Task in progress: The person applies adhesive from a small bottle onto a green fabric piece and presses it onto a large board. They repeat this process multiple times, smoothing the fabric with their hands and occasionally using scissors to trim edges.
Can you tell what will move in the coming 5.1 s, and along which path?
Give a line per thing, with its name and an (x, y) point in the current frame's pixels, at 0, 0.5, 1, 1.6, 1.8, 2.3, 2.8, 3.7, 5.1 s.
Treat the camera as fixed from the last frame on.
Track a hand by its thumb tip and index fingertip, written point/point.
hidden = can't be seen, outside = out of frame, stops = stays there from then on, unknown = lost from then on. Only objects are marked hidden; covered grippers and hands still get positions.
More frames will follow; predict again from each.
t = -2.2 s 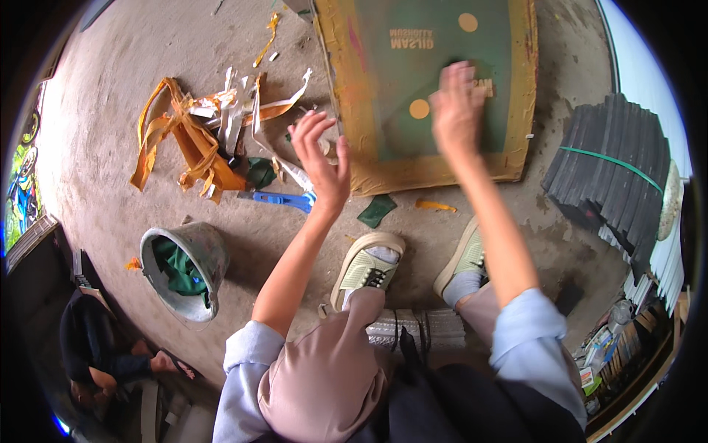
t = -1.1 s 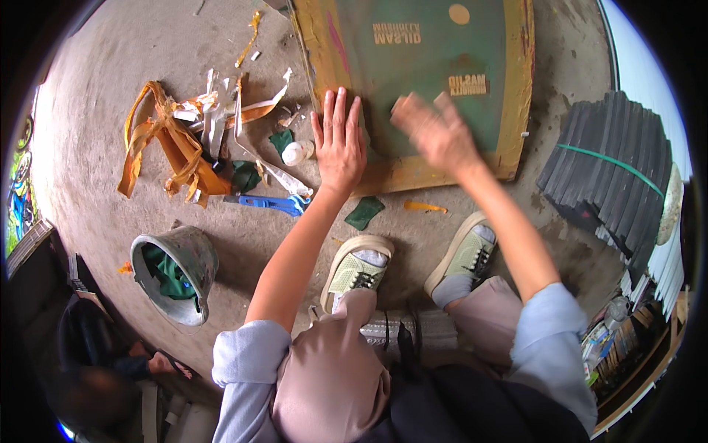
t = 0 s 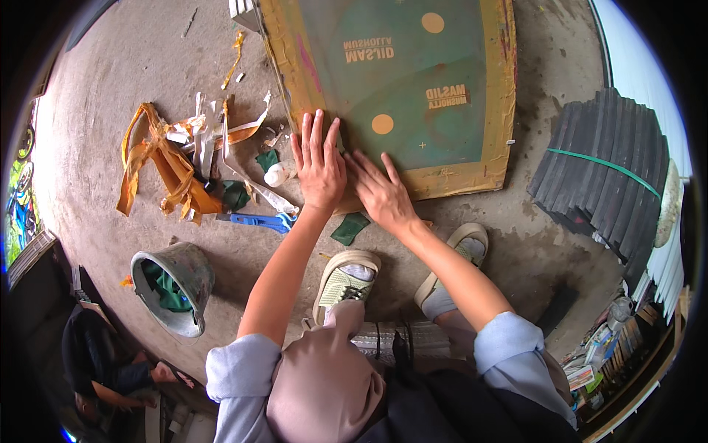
small dark green cloth: hidden (393, 97) (358, 127) (400, 77) (458, 48) (413, 59) (419, 74) (451, 54) (419, 146)
right hand: (362, 188)/(344, 168) (402, 122)/(388, 97) (380, 152)/(361, 129) (396, 112)/(398, 81) (447, 81)/(449, 53) (403, 93)/(410, 63) (415, 105)/(414, 77) (444, 85)/(443, 65) (410, 175)/(416, 146)

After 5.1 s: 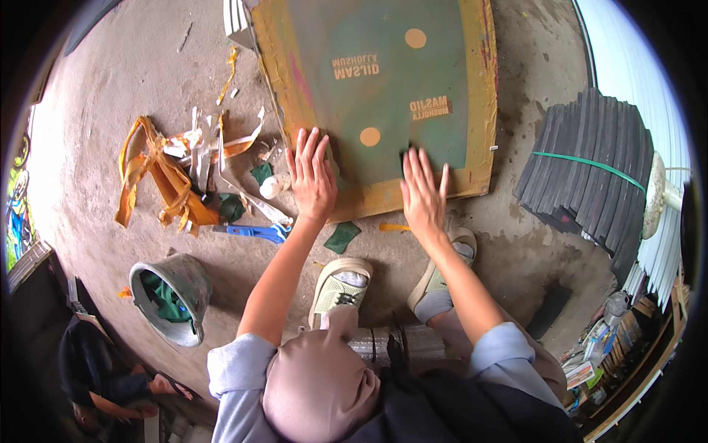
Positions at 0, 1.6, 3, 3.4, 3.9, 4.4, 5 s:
small dark green cloth: (408, 155) (399, 154) (403, 170) (408, 140) (431, 144) (388, 163) (432, 109)
right hand: (400, 183)/(406, 155) (402, 146)/(410, 149) (401, 163)/(408, 163) (404, 148)/(412, 152) (426, 151)/(430, 154) (396, 161)/(397, 162) (431, 114)/(435, 115)

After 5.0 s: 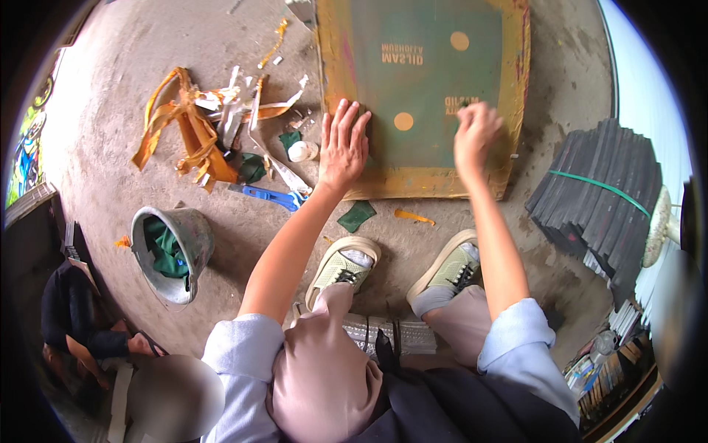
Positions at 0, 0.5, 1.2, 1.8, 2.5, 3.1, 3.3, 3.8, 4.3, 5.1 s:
small dark green cloth: (465, 107) (417, 171) stops
green fabric piece: hidden hidden hidden hidden (224, 214) (190, 194) (236, 221) (457, 235) (503, 317) (443, 251)
gray bucket of green fabric: (171, 253) (171, 253) (171, 244) (184, 241) stops
blue utility knife: (269, 196) hidden hidden hidden (275, 185) (243, 143) (184, 148) (633, 266) (638, 387) (624, 285)
left hand: (364, 138)/(371, 111) (266, 199)/(260, 175) (219, 265)/(206, 262) (228, 251)/(214, 245) (231, 212)/(227, 208) (165, 185)/(185, 189) (201, 193)/(247, 177) (393, 241)/(369, 146) (495, 291)/(504, 132) (416, 283)/(449, 254)
right hand: (461, 115)/(465, 117) (402, 102)/(400, 89) (218, 234)/(203, 234) (247, 217)/(230, 221) (288, 186)/(278, 173) (241, 166)/(261, 143) (227, 174)/(256, 123) (479, 226)/(532, 186) (546, 330)/(593, 259) (530, 212)/(555, 181)

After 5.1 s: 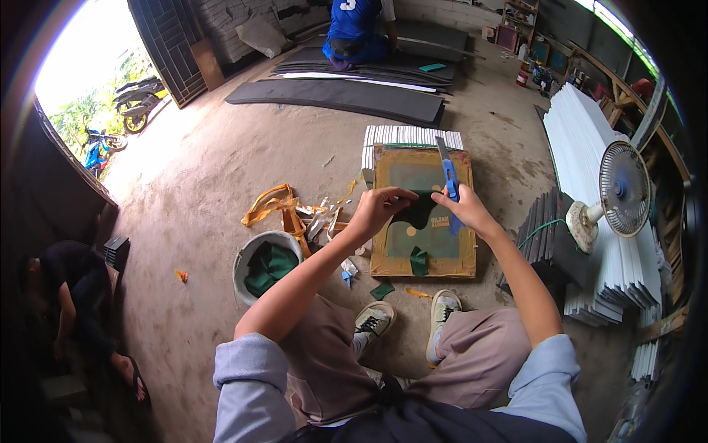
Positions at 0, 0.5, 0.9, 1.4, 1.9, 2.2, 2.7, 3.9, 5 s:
small dark green cloth: (419, 261) (419, 261) (419, 261) (419, 261) (419, 261) (419, 261) hidden (416, 258) (449, 240)
green fabric piece: (415, 209) (382, 176) (390, 186) (385, 175) (397, 189) (415, 238) hidden (456, 246) (431, 226)
green fabric offcut: hidden hidden hidden hidden hidden (392, 181) (275, 221) hidden hidden
blue utility knife: (451, 183) (432, 201) (412, 204) (397, 202) (405, 209) (460, 216) (379, 249) (354, 289) (354, 289)
left hand: (407, 202)/(412, 196) (383, 192)/(388, 172) (391, 200)/(399, 174) (381, 194)/(391, 172) (393, 209)/(405, 185) (387, 200)/(395, 169) (287, 234)/(279, 219) (410, 279)/(418, 265) (394, 250)/(395, 233)
right hand: (433, 195)/(446, 194) (431, 207)/(443, 202) (418, 213)/(428, 209) (405, 209)/(413, 211) (420, 220)/(420, 225) (465, 226)/(468, 228) (379, 255)/(387, 252) (451, 246)/(456, 245) (410, 246)/(420, 232)

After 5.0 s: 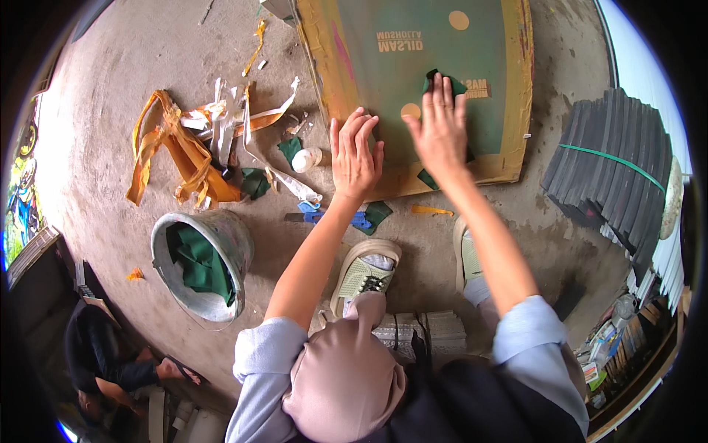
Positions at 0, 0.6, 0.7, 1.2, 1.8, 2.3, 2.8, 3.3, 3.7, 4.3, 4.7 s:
green fabric piece: (445, 84) (418, 131) (452, 92) (448, 113) (447, 130) (408, 132) (422, 77) (454, 49) (493, 42) (439, 11) (443, 39)
left hand: (377, 142)/(376, 116) (363, 142)/(349, 113) (368, 143)/(356, 113) (366, 139)/(365, 110) (367, 138)/(366, 111) (365, 139)/(364, 112) (369, 140)/(368, 112) stops
right hand: (407, 125)/(423, 97) (410, 166)/(410, 131) (413, 123)/(429, 89) (414, 147)/(427, 118) (430, 161)/(435, 133) (399, 153)/(393, 126) (406, 115)/(407, 85) (431, 82)/(449, 52) (480, 66)/(493, 42) (429, 48)/(427, 19) (440, 73)/(438, 44)

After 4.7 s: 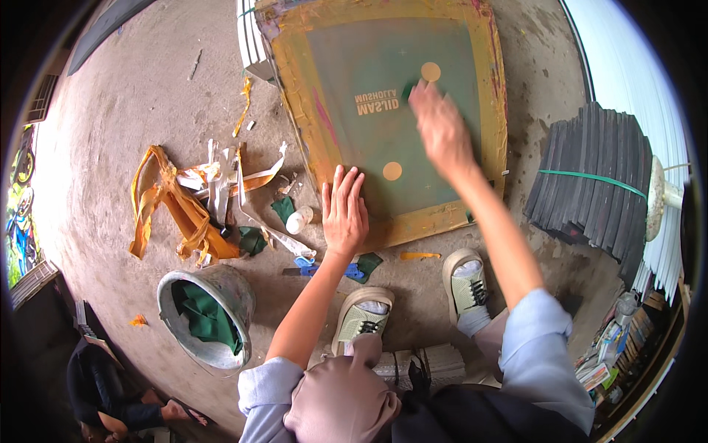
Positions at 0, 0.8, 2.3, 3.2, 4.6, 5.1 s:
small dark green cloth: (480, 208) (480, 208) (472, 196) (403, 212) (451, 185) (421, 188)
green fabric piece: (420, 89) (396, 125) (383, 184) stops
small white plastic bottle: (299, 220) (299, 220) (299, 220) (292, 221) (429, 179) (311, 222)
left hand: (358, 200)/(361, 175) (366, 201)/(357, 170) (409, 229)/(422, 193) (311, 221)/(291, 210) (430, 195)/(414, 175) (324, 219)/(306, 209)
right hand: (419, 124)/(416, 96) (392, 159)/(399, 127) (457, 190)/(472, 182) (401, 194)/(408, 177) (452, 169)/(443, 159) (428, 170)/(418, 161)

